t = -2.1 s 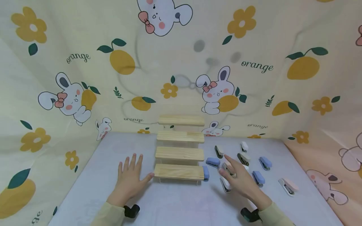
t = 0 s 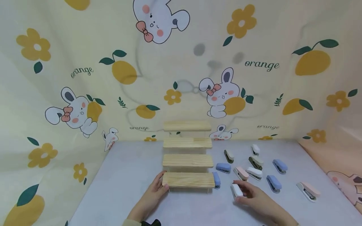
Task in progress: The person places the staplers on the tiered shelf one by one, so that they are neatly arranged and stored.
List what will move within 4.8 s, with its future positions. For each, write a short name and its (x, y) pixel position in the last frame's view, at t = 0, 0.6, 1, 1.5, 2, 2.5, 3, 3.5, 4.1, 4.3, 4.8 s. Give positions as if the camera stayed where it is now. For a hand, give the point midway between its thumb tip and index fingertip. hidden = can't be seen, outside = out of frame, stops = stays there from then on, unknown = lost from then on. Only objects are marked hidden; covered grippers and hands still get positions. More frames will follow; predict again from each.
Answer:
white mini stapler: (236, 191) (233, 184) (226, 163) (202, 142) (179, 126) (171, 121) stops
right hand: (237, 188) (232, 180) (225, 161) (203, 140) (180, 125) (172, 120) (171, 119) (181, 124) (211, 145) (216, 155) (220, 170)

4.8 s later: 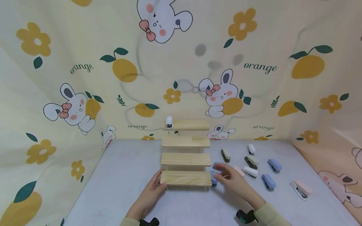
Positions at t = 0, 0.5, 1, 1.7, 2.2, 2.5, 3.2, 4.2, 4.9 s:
blue mini stapler: (214, 179) (214, 179) (214, 178) (214, 178) (218, 176) (221, 166) (211, 141) (186, 121) (186, 121)
right hand: (217, 169) (217, 173) (216, 173) (216, 175) (221, 172) (223, 164) (212, 141) (188, 118) (188, 118)

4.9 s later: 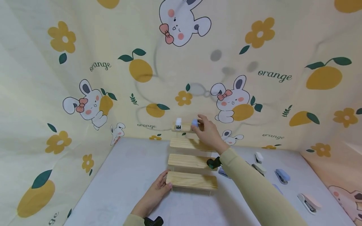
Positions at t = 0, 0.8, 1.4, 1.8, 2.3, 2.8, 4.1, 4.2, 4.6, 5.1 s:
pink mini stapler: (244, 178) (244, 178) (244, 178) (244, 178) (240, 176) (242, 178) (242, 178) (241, 173) (239, 151) (222, 130)
right hand: (198, 120) (220, 138) (240, 166) (242, 170) (241, 173) (243, 176) (242, 175) (242, 171) (240, 148) (225, 127)

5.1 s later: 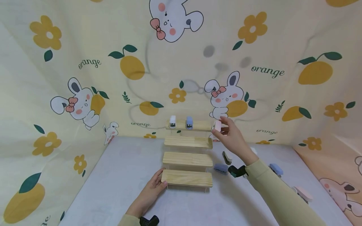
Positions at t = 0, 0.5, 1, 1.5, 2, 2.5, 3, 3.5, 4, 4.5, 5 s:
pink mini stapler: (217, 127) (208, 120) stops
blue mini stapler: (221, 169) (221, 169) (221, 169) (221, 169) (221, 169) (221, 169) (221, 167) (221, 168) (219, 169) (220, 168) (226, 157)
right hand: (219, 124) (209, 117) (210, 116) (216, 124) (220, 142) (222, 158) (222, 163) (222, 166) (220, 167) (221, 167) (227, 156)

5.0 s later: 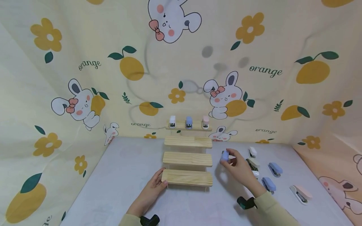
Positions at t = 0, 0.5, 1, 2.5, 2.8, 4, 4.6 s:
blue mini stapler: (225, 156) (219, 146) (196, 142) (171, 138) stops
right hand: (226, 155) (220, 145) (198, 141) (175, 137) (185, 140) (227, 149) (226, 152)

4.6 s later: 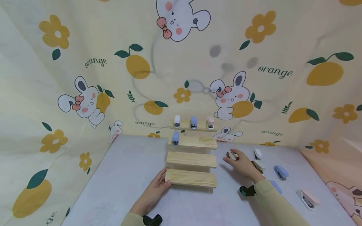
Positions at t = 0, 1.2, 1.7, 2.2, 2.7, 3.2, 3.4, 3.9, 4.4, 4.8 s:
pale green mini stapler: (232, 156) (231, 156) (230, 160) (232, 152) (223, 145) (204, 140) (198, 139) (193, 138) stops
right hand: (231, 153) (232, 155) (231, 159) (233, 150) (224, 144) (205, 140) (199, 139) (195, 138) (196, 137) (201, 141)

